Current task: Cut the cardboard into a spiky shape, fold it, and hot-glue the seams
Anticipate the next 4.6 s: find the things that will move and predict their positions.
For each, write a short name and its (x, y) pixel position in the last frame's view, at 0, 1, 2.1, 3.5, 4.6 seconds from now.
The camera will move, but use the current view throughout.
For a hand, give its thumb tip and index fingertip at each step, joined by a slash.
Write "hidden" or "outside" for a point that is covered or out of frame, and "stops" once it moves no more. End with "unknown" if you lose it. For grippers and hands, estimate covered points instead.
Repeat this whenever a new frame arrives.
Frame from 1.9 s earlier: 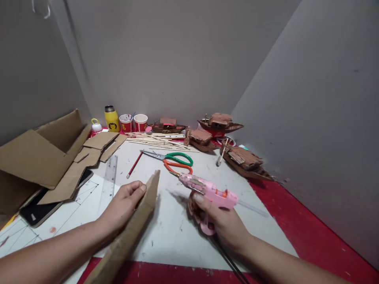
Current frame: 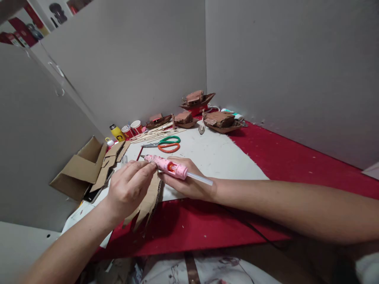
pink hot glue gun: (168, 166) (162, 169) (165, 169) (166, 172) (167, 175)
left hand: (151, 173)/(159, 167) (141, 173)/(146, 173) (147, 177)/(149, 174) (116, 190)/(120, 205) (125, 199)/(127, 204)
right hand: (163, 175)/(168, 179) (154, 180)/(145, 177) (160, 177)/(167, 181) (156, 183)/(146, 178) (157, 186)/(152, 186)

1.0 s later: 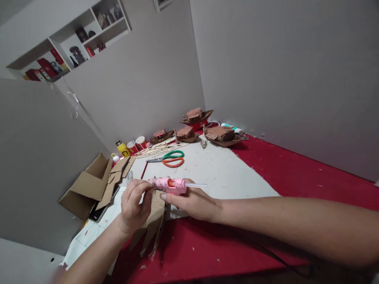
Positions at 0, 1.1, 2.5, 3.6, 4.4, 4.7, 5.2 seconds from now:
pink hot glue gun: (169, 185) (171, 185) (173, 187) (174, 190) (174, 197) (173, 193) (173, 188)
left hand: (149, 189)/(153, 188) (155, 193)/(156, 189) (124, 206)/(128, 222) (133, 216)/(135, 222) (146, 197)/(148, 210) (152, 203)/(152, 199) (154, 195)/(159, 188)
right hand: (162, 195)/(152, 193) (167, 193)/(174, 196) (163, 199)/(154, 193) (165, 202)/(160, 202) (165, 205)/(167, 209) unknown

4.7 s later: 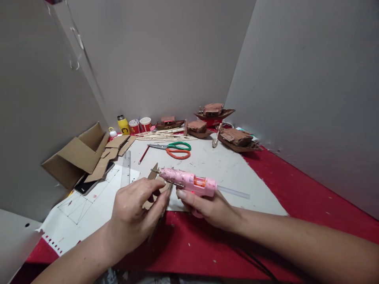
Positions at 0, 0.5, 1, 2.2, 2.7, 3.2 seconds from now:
pink hot glue gun: (189, 186) (189, 180) (191, 175) (194, 169) (197, 166) (199, 160)
left hand: (164, 193)/(167, 189) (167, 184)/(176, 178) (170, 174)/(177, 177) (180, 174)/(176, 181) (162, 236)/(164, 236) (141, 170)/(137, 172)

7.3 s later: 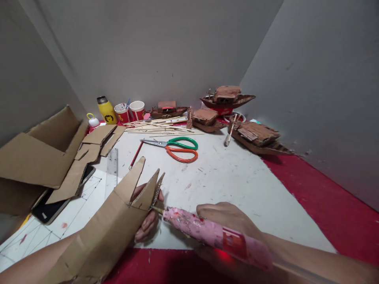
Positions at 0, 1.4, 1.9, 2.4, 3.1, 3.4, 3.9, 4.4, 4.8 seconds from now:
spiky cardboard cutout: (104, 235) hidden (141, 239) (151, 247) (156, 268) (160, 267) (162, 269) (165, 270) (167, 273)
pink hot glue gun: hidden (217, 196) (223, 173) (249, 181) stops

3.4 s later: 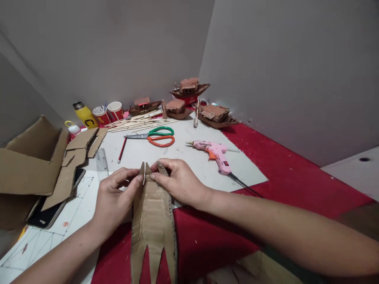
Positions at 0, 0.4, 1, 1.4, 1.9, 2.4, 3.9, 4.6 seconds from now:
spiky cardboard cutout: (153, 221) (155, 222) (157, 220) (159, 222) (161, 222) (163, 224) (169, 224) (155, 218)
left hand: (142, 178)/(144, 175) (144, 180)/(145, 179) (145, 181)/(147, 179) (145, 182)/(147, 179) (145, 183)/(148, 179) (147, 183)/(149, 179) (150, 181)/(149, 181) (144, 180)/(180, 210)
right hand: (152, 176)/(152, 178) (153, 177)/(155, 179) (154, 177)/(155, 180) (154, 178)/(155, 179) (154, 176)/(158, 182) (152, 175)/(160, 183) (158, 172)/(152, 169) (163, 164)/(165, 160)

